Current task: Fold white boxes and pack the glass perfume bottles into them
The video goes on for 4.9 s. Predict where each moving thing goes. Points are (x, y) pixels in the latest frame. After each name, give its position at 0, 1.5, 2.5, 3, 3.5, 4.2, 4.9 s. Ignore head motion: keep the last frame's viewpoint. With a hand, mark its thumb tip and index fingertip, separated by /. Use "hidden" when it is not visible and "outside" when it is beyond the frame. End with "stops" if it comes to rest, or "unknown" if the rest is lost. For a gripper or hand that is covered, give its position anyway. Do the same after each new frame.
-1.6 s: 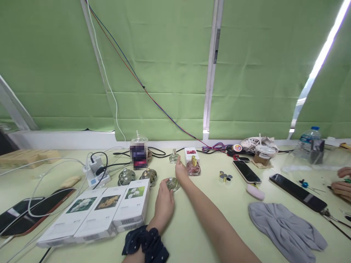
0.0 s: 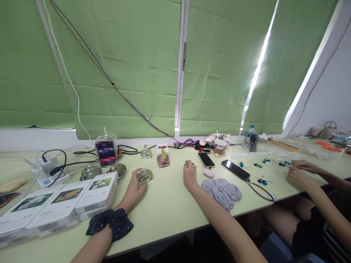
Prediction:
round pale green glass perfume bottle: (145, 176) (144, 177) (150, 176) (153, 179) stops
small silver bottle cap: hidden (163, 177) hidden hidden hidden hidden (136, 172)
silver spray pump with tube: hidden (166, 179) (165, 181) (154, 168) (154, 169) (154, 168) (157, 167)
left hand: (145, 181)/(142, 169) (164, 180)/(165, 174) (151, 176)/(150, 172) (152, 178)/(153, 168) (152, 178)/(154, 171) (152, 179)/(153, 170) (140, 172)/(138, 165)
right hand: (187, 168)/(183, 167) (165, 177)/(165, 176) (165, 179)/(168, 178) (152, 170)/(156, 164) (152, 172)/(155, 164) (151, 173)/(152, 165) (154, 168)/(158, 163)

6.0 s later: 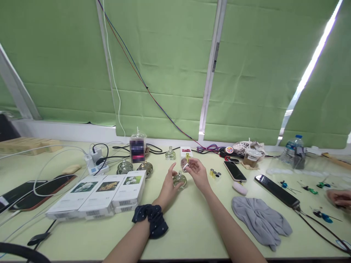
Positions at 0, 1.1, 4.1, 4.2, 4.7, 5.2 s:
round amber glass perfume bottle: (145, 169) (145, 169) (152, 170) (162, 171) (171, 177) (172, 185)
silver spray pump with tube: (185, 167) (180, 174) hidden hidden hidden hidden
left hand: (182, 182)/(175, 164) (180, 182)/(182, 172) (165, 172)/(163, 167) (165, 171)/(164, 167) (169, 173)/(167, 168) (119, 211)/(139, 182)
right hand: (187, 167)/(187, 161) (180, 175)/(180, 167) (157, 175)/(157, 168) (160, 177)/(162, 168) (171, 187)/(174, 173) (175, 191)/(177, 176)

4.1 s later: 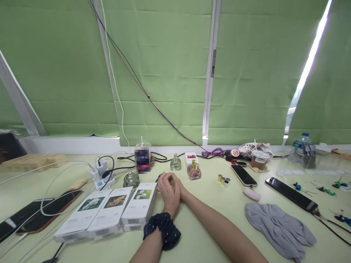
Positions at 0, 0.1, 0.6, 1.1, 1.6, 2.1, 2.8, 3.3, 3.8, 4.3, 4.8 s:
round pale green glass perfume bottle: hidden hidden (186, 186) (185, 189) (190, 192) stops
round amber glass perfume bottle: (161, 180) (171, 180) (180, 186) (182, 194) (187, 197) (185, 195) stops
white box with light green picture: (140, 204) (140, 204) (140, 204) (143, 204) (166, 187) (178, 169) (183, 169) stops
gold bottle cap: (220, 178) (220, 178) (220, 178) (220, 178) (220, 178) (220, 178) (220, 178) (221, 178) (222, 177) (221, 173) (207, 181)
left hand: (173, 181)/(172, 176) (174, 180)/(172, 175) (178, 182)/(176, 176) (130, 226)/(148, 194) (155, 202)/(165, 180) (174, 183)/(175, 166) (175, 178)/(173, 173) (192, 194)/(184, 182) (193, 200)/(186, 186) stops
right hand: (165, 184)/(165, 176) (169, 187)/(170, 176) (181, 197)/(183, 181) (185, 201)/(186, 184) (190, 207)/(190, 188) (190, 206)/(189, 185) (191, 206)/(189, 185) (221, 173)/(223, 167) (222, 181)/(225, 174) (216, 174)/(218, 172) (205, 176)/(206, 181)

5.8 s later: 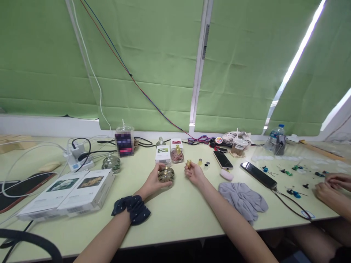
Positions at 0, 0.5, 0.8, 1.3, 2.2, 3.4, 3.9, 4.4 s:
round amber glass perfume bottle: (165, 176) (165, 177) (165, 177) (165, 177) (172, 185) stops
gold bottle cap: (189, 164) (186, 166) (185, 171) (185, 169) (183, 173) stops
gold spray pump with tube: (187, 167) (184, 166) hidden hidden (184, 165) (171, 176) (171, 177) (172, 180)
left hand: (171, 183)/(166, 168) (171, 183)/(166, 168) (170, 180)/(165, 169) (172, 178)/(165, 176) (176, 187)/(171, 179) (171, 188)/(172, 174) (173, 186)/(172, 181) (172, 187)/(172, 180)
right hand: (188, 159)/(189, 163) (185, 159)/(188, 167) (180, 172)/(183, 172) (182, 174)/(183, 172) (182, 163)/(184, 168) (168, 178)/(171, 177) (167, 180)/(172, 179) (183, 163)/(184, 166)

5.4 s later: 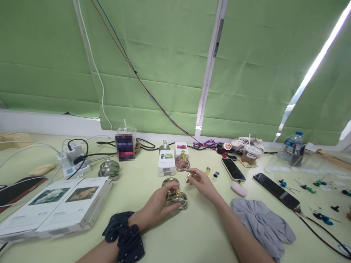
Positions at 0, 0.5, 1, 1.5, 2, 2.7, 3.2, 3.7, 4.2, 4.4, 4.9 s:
round amber glass perfume bottle: (177, 200) (177, 201) (177, 200) (176, 200) (176, 201) (177, 202) (153, 206) (144, 191) (147, 178) (148, 176) (149, 173)
gold bottle cap: (189, 178) (184, 181) (181, 184) (179, 189) (178, 190) (179, 191) (152, 198) (144, 183) (144, 170) (146, 168) (147, 165)
left hand: (177, 203)/(178, 186) (177, 204)/(176, 180) (178, 204)/(177, 180) (178, 204)/(180, 183) (179, 204)/(180, 190) (179, 206)/(180, 195) (154, 209)/(152, 196) (146, 191)/(143, 179) (146, 179)/(145, 168) (147, 176)/(147, 165) (146, 175)/(147, 162)
right hand: (187, 177)/(187, 172) (186, 180)/(184, 174) (184, 184)/(182, 174) (181, 194)/(180, 179) (180, 196)/(179, 179) (177, 196)/(179, 183) (178, 188)/(180, 180) (176, 193)/(178, 182) stops

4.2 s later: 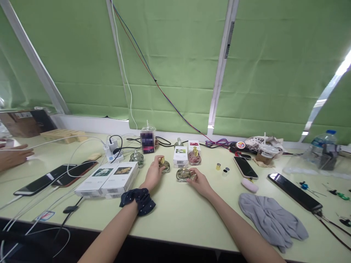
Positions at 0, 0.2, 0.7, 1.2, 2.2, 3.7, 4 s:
white box with brown picture: (120, 179) (120, 179) (120, 179) (120, 179) (120, 178) (153, 161) (157, 155)
left hand: (163, 166)/(163, 158) (164, 165)/(164, 156) (163, 164)/(164, 153) (164, 167)/(166, 157) (126, 192)/(124, 182) (146, 173)/(154, 165) (153, 164)/(160, 157)

